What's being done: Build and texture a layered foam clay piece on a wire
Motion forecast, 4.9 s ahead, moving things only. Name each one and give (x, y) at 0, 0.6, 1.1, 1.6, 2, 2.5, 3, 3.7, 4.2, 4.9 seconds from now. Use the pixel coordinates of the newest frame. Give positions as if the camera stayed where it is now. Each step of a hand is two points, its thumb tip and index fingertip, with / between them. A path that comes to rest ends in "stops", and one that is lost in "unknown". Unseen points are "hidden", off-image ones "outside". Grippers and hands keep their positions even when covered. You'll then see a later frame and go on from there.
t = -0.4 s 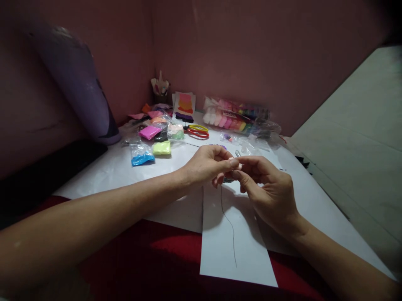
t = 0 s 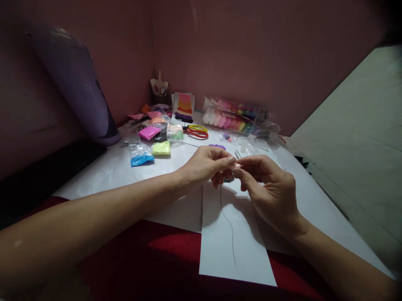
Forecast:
left hand: (246, 157)/(236, 168) (243, 158)/(236, 168) (241, 155)/(240, 157) (246, 154)/(235, 169) (248, 148)/(236, 173) (247, 149)/(235, 172) (255, 159)/(234, 173) (253, 154)/(235, 172) (250, 150)/(239, 173) (255, 160)/(236, 174)
right hand: (235, 170)/(236, 165) (235, 171)/(235, 167) (234, 170)/(234, 167) (234, 170)/(236, 162) (234, 168)/(234, 165) (232, 171)/(233, 156) (233, 170)/(231, 171) (234, 168)/(232, 168) (234, 168)/(234, 167) (233, 169)/(231, 168)

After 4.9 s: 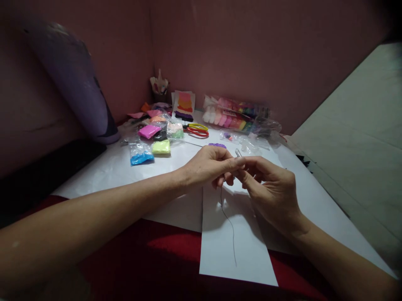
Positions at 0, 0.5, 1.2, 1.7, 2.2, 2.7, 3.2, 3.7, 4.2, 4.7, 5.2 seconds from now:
right hand: (234, 167)/(231, 167) (234, 167)/(232, 164) (235, 168)/(232, 165) (233, 170)/(229, 169) (233, 172)/(227, 167) (232, 169)/(230, 170) (230, 171)/(232, 159) (234, 169)/(235, 169) (234, 169)/(233, 164) stops

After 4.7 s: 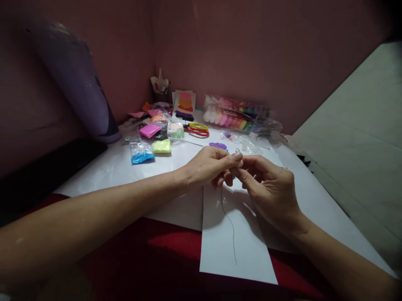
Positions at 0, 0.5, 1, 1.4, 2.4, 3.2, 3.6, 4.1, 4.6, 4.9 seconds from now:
right hand: (232, 167)/(230, 166) (232, 167)/(231, 166) (235, 169)/(231, 168) (232, 170)/(230, 166) (232, 173)/(228, 171) (231, 171)/(232, 162) (235, 167)/(234, 168) (235, 168)/(236, 163) (235, 168)/(236, 162) (233, 169)/(234, 157)

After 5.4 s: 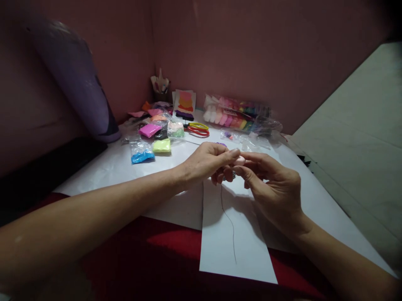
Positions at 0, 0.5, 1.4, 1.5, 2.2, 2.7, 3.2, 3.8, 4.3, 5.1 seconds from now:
right hand: (235, 167)/(237, 153) (237, 168)/(237, 158) (234, 167)/(235, 154) (235, 166)/(235, 159) (234, 167)/(234, 161) (234, 168)/(235, 163) (233, 169)/(233, 160) (233, 168)/(232, 164) (231, 169)/(231, 164) (235, 167)/(233, 160)

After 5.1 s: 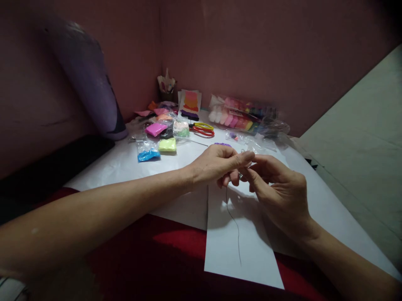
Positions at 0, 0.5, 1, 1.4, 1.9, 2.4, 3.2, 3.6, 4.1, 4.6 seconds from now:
left hand: (264, 152)/(246, 171) (265, 154)/(245, 172) (265, 154)/(244, 171) (264, 153)/(247, 172) (263, 153)/(247, 170) (265, 153)/(248, 173) (269, 156)/(243, 174) (266, 159)/(242, 176) (260, 163)/(239, 176) (266, 163)/(241, 177)

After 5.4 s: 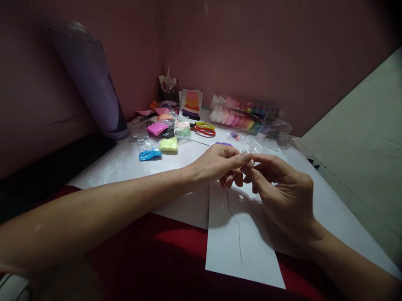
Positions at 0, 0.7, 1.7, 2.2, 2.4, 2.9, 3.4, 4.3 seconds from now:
left hand: (265, 153)/(249, 171) (264, 155)/(248, 171) (270, 155)/(247, 173) (271, 158)/(245, 174) (270, 158)/(247, 174) (272, 162)/(246, 175) (272, 164)/(244, 177) (263, 166)/(244, 176)

